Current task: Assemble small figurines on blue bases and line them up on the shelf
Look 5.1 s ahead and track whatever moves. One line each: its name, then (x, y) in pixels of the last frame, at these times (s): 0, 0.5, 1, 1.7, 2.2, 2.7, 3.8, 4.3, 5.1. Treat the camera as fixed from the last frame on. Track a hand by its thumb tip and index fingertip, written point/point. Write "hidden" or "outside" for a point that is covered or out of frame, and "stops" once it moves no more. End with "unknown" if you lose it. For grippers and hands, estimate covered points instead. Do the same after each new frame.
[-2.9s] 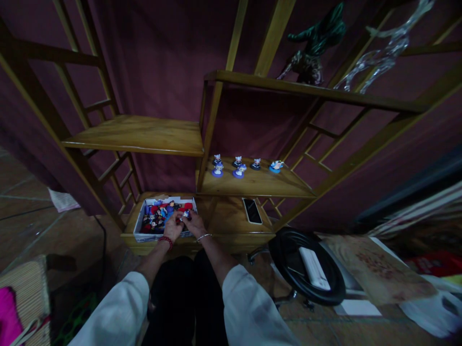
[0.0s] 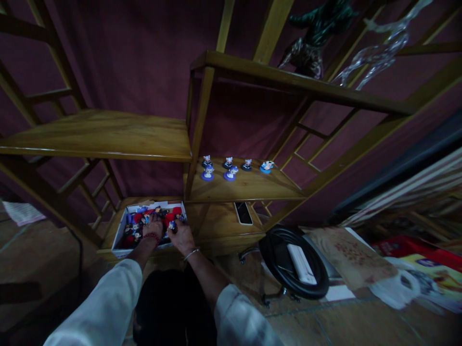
small white and dark figurine: (173, 225) (173, 225) (172, 225) (172, 225) (173, 225) (174, 225) (181, 231) (179, 233) (186, 233)
round blue base: hidden hidden hidden hidden hidden hidden (166, 236) (166, 238) (175, 242)
left hand: (161, 226)/(161, 219) (159, 220)/(162, 216) (161, 224)/(161, 217) (153, 217)/(156, 215) (153, 217)/(157, 214) (154, 222)/(161, 215) (159, 234)/(165, 231) (162, 235)/(168, 231) (177, 236)/(178, 235)
right hand: (170, 229)/(171, 225) (170, 228)/(172, 225) (170, 228)/(172, 225) (170, 228)/(171, 225) (171, 228)/(172, 224) (171, 230)/(172, 226) (179, 235)/(178, 234) (178, 238)/(177, 236) (183, 237)/(182, 236)

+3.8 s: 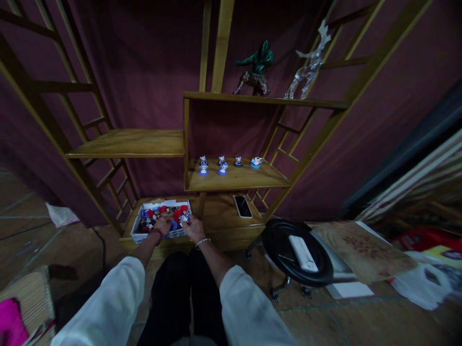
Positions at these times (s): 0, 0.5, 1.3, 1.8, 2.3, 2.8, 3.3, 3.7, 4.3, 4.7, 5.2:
small white and dark figurine: (185, 219) (183, 220) (189, 219) (192, 219) (200, 218) (206, 216) (208, 214) (207, 213) stops
round blue base: (174, 225) (174, 226) (180, 225) (184, 227) (191, 227) (197, 224) stops
left hand: (168, 223)/(172, 221) (170, 223)/(175, 221) (181, 221)/(182, 219) (184, 221)/(184, 220) (188, 224)/(189, 221) (193, 223)/(195, 218) (197, 223)/(198, 216) (197, 222)/(197, 216) (196, 221)/(197, 215) (195, 221)/(196, 217) (195, 221)/(195, 219)
right hand: (183, 222)/(183, 221) (183, 223)/(182, 223) (187, 222)/(186, 222) (189, 221)/(190, 222) (197, 222)/(195, 220) (202, 219)/(201, 217) (205, 218)/(204, 215) (204, 217)/(204, 214) (203, 216)/(203, 213) stops

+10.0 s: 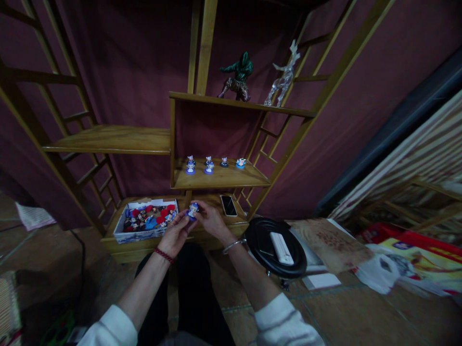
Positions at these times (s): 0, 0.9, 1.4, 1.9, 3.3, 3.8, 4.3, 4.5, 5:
small white and dark figurine: (194, 207) (199, 204) (206, 203) (217, 198) (227, 169) (224, 166) stops
round blue base: (192, 214) (197, 211) (204, 209) (216, 204) (226, 174) (224, 171) stops
left hand: (189, 218)/(187, 211) (194, 214)/(191, 207) (201, 213)/(198, 206) (213, 206)/(212, 200) (222, 184)/(220, 176) (221, 179)/(217, 172) stops
right hand: (195, 214)/(190, 202) (196, 215)/(197, 203) (203, 215)/(203, 207) (215, 208)/(215, 198) (225, 177)/(227, 165) (222, 174)/(224, 164) unknown

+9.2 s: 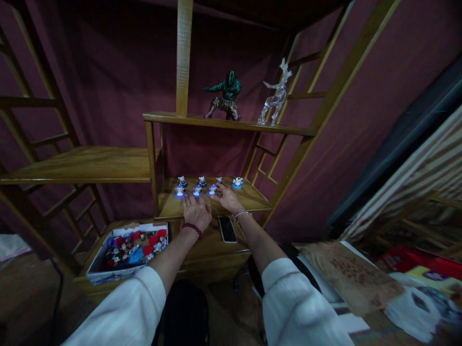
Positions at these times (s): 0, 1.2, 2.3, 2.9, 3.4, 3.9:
left hand: (208, 206)/(201, 197) (207, 206)/(199, 197) (195, 207)/(193, 202) (185, 197)/(166, 184) (184, 195)/(170, 183) (183, 195)/(170, 183)

